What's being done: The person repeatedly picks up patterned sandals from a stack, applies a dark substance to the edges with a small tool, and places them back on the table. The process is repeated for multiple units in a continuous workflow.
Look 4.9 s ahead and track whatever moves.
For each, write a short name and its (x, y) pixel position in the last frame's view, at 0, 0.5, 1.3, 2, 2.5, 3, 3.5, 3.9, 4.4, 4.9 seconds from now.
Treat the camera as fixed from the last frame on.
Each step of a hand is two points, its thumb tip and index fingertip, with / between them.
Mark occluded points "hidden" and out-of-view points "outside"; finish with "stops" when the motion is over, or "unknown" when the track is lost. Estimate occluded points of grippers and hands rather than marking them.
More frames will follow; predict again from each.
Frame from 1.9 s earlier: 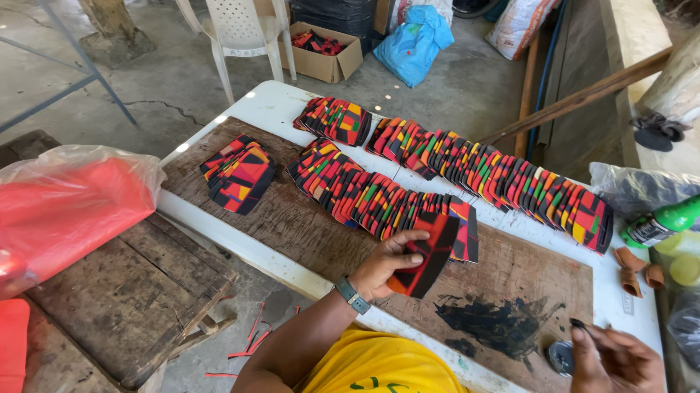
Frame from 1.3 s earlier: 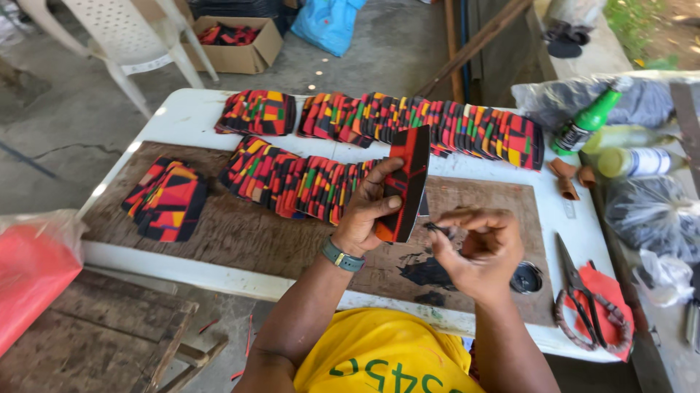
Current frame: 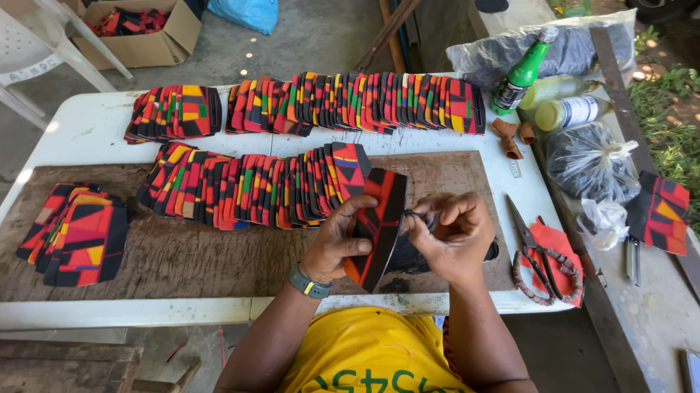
red and black patterned sandal strap piece: (376, 229) (358, 187) (360, 179) (364, 171) stops
small stack of patterned sandal strap pieces: (74, 234) (74, 234) (74, 234) (74, 234) (76, 221) (83, 232) (94, 227) (82, 230) (71, 232) (316, 108)
small black-stained applicator: (410, 214) (436, 223) (426, 259) (425, 254) (425, 245) (419, 251) (418, 252) (413, 251) (423, 251) (428, 249)
left hand: (367, 246)/(375, 202) (363, 197)/(354, 163) (367, 188)/(352, 160) (329, 167)/(306, 140) (114, 233)/(34, 217) (54, 221)/(35, 233) (72, 203)/(55, 222) (69, 211)/(48, 219) (104, 237)/(51, 221) (317, 151)/(292, 87)
right hand: (411, 220)/(448, 217) (437, 228)/(457, 223) (427, 263)/(439, 255) (426, 254)/(436, 245) (428, 247)/(437, 242) (416, 243)/(423, 233) (413, 237)/(422, 232) (408, 241)/(418, 234) (425, 250)/(433, 250) (427, 255)/(441, 251)

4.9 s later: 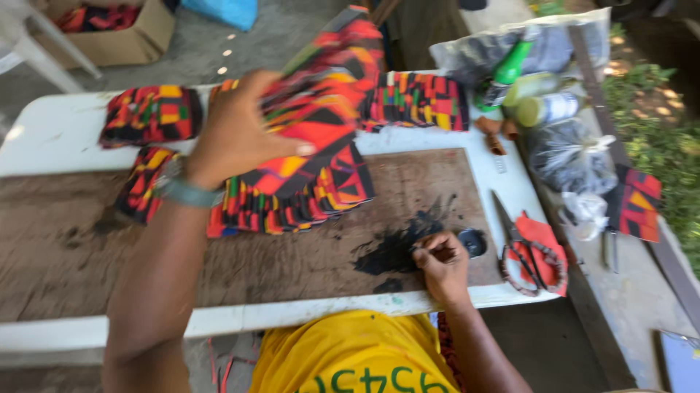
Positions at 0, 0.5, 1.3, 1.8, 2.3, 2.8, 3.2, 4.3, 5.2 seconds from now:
small stack of patterned sandal strap pieces: (312, 106) (471, 150) stops
red, yellow and black patterned sandal strap piece: hidden hidden (460, 169) (479, 161) (444, 182) (435, 199) (415, 220) (390, 213) (412, 177)
small black-stained applicator: (419, 249) (423, 246) (416, 255) (506, 246) (509, 241) (509, 239) (506, 237) (463, 226) (431, 210)
left hand: (308, 150)/(282, 82) (454, 185)/(469, 115) (378, 198)/(372, 180) (449, 182)/(452, 143) (427, 182)/(425, 165) (413, 218)/(421, 182) (388, 236)/(400, 204) (390, 220)/(391, 196) (406, 182)/(409, 162)
right hand: (417, 255)/(431, 250) (424, 249)/(438, 245) (416, 257)/(430, 252) (512, 251)/(530, 249) (514, 246)/(533, 244) (514, 243)/(534, 243) (511, 241)/(530, 242) (469, 222)/(483, 227) (429, 218)/(453, 215)

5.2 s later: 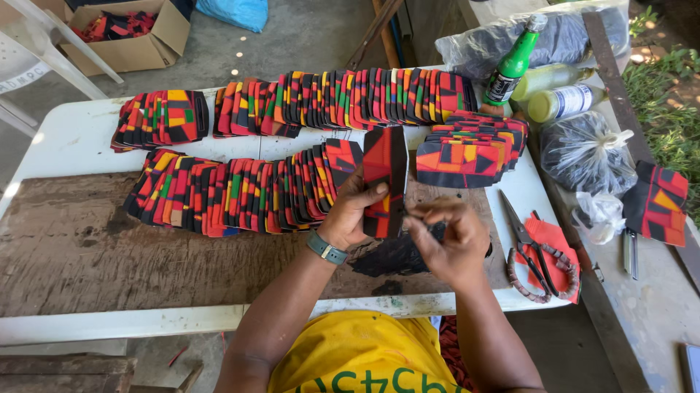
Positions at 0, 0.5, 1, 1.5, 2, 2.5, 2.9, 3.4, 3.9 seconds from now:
red, yellow and black patterned sandal strap piece: (384, 182) (388, 210) (375, 217) (368, 222) (363, 220) (364, 212) (367, 222) (369, 239) (362, 217)
small black-stained applicator: (408, 215) (409, 218) (452, 193) (466, 217) (476, 234) (409, 223) (395, 216) (420, 182) (424, 184)
left hand: (385, 186)/(389, 165) (387, 211)/(391, 176) (370, 225)/(377, 186) (366, 218)/(366, 192) (365, 214)/(370, 191) (368, 206)/(370, 174) (371, 213)/(377, 175) (378, 235)/(387, 200) (366, 206)/(369, 168)
right hand: (407, 223)/(430, 219) (413, 228)/(441, 227) (461, 202)/(482, 201) (469, 229)/(475, 221) (476, 235)/(486, 221) (419, 233)/(448, 224) (401, 227)/(432, 220) (428, 188)/(458, 188) (433, 192)/(460, 190)

